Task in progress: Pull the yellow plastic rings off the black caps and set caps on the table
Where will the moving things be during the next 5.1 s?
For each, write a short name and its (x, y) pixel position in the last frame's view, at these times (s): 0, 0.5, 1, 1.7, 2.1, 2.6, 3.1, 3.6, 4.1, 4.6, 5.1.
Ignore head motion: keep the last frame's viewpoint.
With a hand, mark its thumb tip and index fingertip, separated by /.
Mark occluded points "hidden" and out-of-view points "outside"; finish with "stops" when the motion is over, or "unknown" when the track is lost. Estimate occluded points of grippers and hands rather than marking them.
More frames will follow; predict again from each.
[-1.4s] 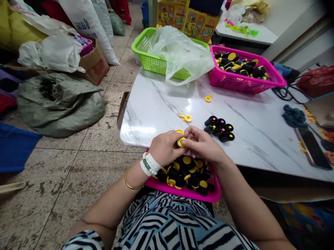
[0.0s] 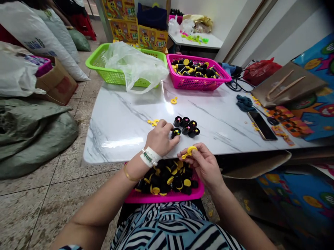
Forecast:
yellow plastic ring: (192, 150) (164, 149) stops
black cap: (176, 133) (158, 149) (156, 151) (158, 151) (156, 150) (158, 149) stops
left hand: (176, 136)/(172, 132) (162, 152)/(160, 144) (161, 153)/(160, 147) (163, 152)/(162, 148) (160, 152)/(165, 151) (161, 152)/(161, 148) (162, 153)/(161, 149) (163, 153)/(160, 143) (163, 155)/(163, 143) stops
right hand: (192, 151)/(192, 152) (163, 151)/(164, 133) (157, 147)/(160, 145) (157, 143)/(161, 145) (160, 143)/(161, 142) (158, 144)/(160, 143) (161, 143)/(162, 143) (159, 143)/(162, 143) (163, 142)/(164, 145) (170, 141)/(165, 142) (160, 147)/(156, 145)

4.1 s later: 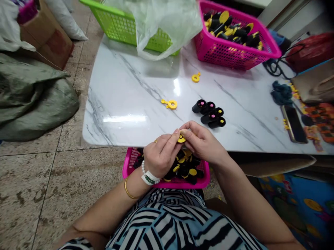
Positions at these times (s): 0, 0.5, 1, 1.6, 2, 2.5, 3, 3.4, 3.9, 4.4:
yellow plastic ring: (181, 138) (180, 138) (178, 135) (179, 165) hidden hidden hidden hidden hidden hidden
black cap: (175, 142) (175, 141) (173, 140) (173, 168) hidden hidden hidden hidden hidden hidden
yellow plastic ring: (172, 105) (172, 105) (172, 105) (172, 105) (171, 105) (217, 150) (216, 154) (196, 143) (178, 134) (179, 133)
black cap: (199, 106) (199, 106) (199, 106) (199, 106) (199, 106) (199, 106) (197, 106) (175, 134) (171, 136) (173, 136)
left hand: (178, 146)/(181, 132) (177, 144)/(180, 131) (176, 143)/(180, 134) (174, 168)/(184, 158) (174, 111)/(173, 99) (223, 154)/(214, 147) (198, 113)/(197, 104) (177, 139)/(178, 129) (177, 139)/(179, 132) (176, 139)/(178, 134)
right hand: (181, 130)/(181, 134) (193, 132)/(184, 131) (176, 136)/(170, 133) (175, 161)/(169, 153) (197, 169)/(190, 159) (220, 159)/(219, 148) (222, 155)/(212, 153) (202, 144)/(193, 134) (178, 130)/(179, 131) (179, 131)/(179, 131)

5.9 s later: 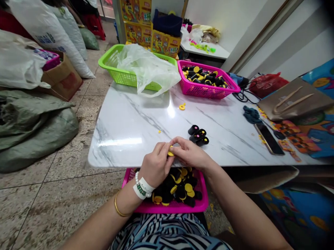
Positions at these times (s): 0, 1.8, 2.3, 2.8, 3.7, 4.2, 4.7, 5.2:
yellow plastic ring: (182, 107) (187, 177) (190, 179) (185, 177) (180, 155) (181, 156) (182, 150) (174, 156)
black cap: (194, 130) (194, 130) (194, 130) (171, 147) (172, 161) (177, 164) (177, 161) (171, 161)
left hand: (172, 157)/(174, 145) (190, 132)/(201, 117) (192, 126)/(203, 112) (172, 149)/(177, 143) (180, 165)/(179, 155) (179, 158)/(177, 162) (182, 166)/(180, 157) (179, 163)/(180, 156)
right hand: (169, 149)/(171, 149) (205, 170)/(195, 169) (199, 171)/(192, 172) (196, 172)/(190, 172) (178, 158)/(178, 156) (177, 156)/(182, 157) (186, 155)/(183, 155) (174, 158)/(172, 153)

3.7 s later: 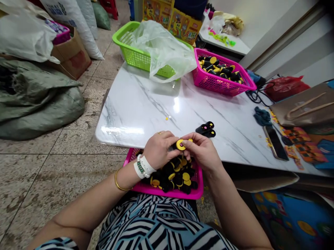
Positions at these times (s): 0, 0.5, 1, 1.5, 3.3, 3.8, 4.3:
left hand: (182, 150)/(182, 142) (184, 143)/(180, 147) (185, 151)/(184, 143) (182, 148)/(184, 142) unknown
right hand: (182, 142)/(182, 141) (182, 140)/(186, 143) (191, 140)/(188, 141) (179, 142)/(177, 138) unknown

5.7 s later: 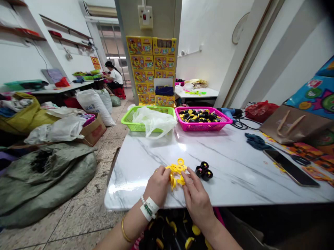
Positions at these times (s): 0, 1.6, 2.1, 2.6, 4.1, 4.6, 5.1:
yellow plastic ring: hidden hidden hidden outside hidden outside (232, 174)
pink basket of black and yellow caps: (175, 231) (175, 231) (175, 231) (175, 231) (186, 223) (187, 237) (186, 243)
left hand: (167, 177)/(172, 175) outside/(208, 245) unknown
right hand: (186, 186)/(181, 171) outside unknown

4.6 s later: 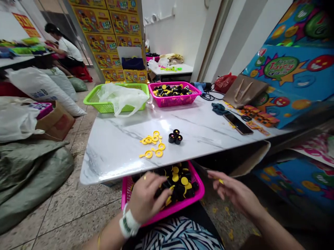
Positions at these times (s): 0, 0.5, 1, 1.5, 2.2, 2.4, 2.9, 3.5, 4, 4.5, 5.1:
black cap: (172, 138) (170, 139) (135, 162) (133, 166) (134, 166) (134, 166) (135, 165) (135, 165) (134, 166) (145, 173) hidden
yellow plastic ring: (221, 181) (198, 137) (155, 163) (136, 162) (134, 157) (138, 160) (134, 162) (135, 161) (135, 162) (147, 167) hidden
left hand: (167, 189)/(167, 180) (171, 144)/(169, 139) (138, 166)/(134, 161) (138, 167)/(136, 162) (134, 162)/(135, 156) (132, 158)/(141, 154) (129, 157)/(140, 161) (132, 159)/(141, 161) (131, 159)/(140, 160) (144, 165)/(151, 163) (145, 172)/(148, 166)
right hand: (223, 181)/(210, 175) (198, 141)/(193, 135) (154, 161)/(155, 161) (130, 158)/(135, 159) (129, 158)/(136, 160) (132, 157)/(138, 160) (128, 155)/(137, 160) (128, 157)/(135, 162) (132, 161)/(132, 161) (148, 169)/(146, 165) (170, 183)/(166, 172)

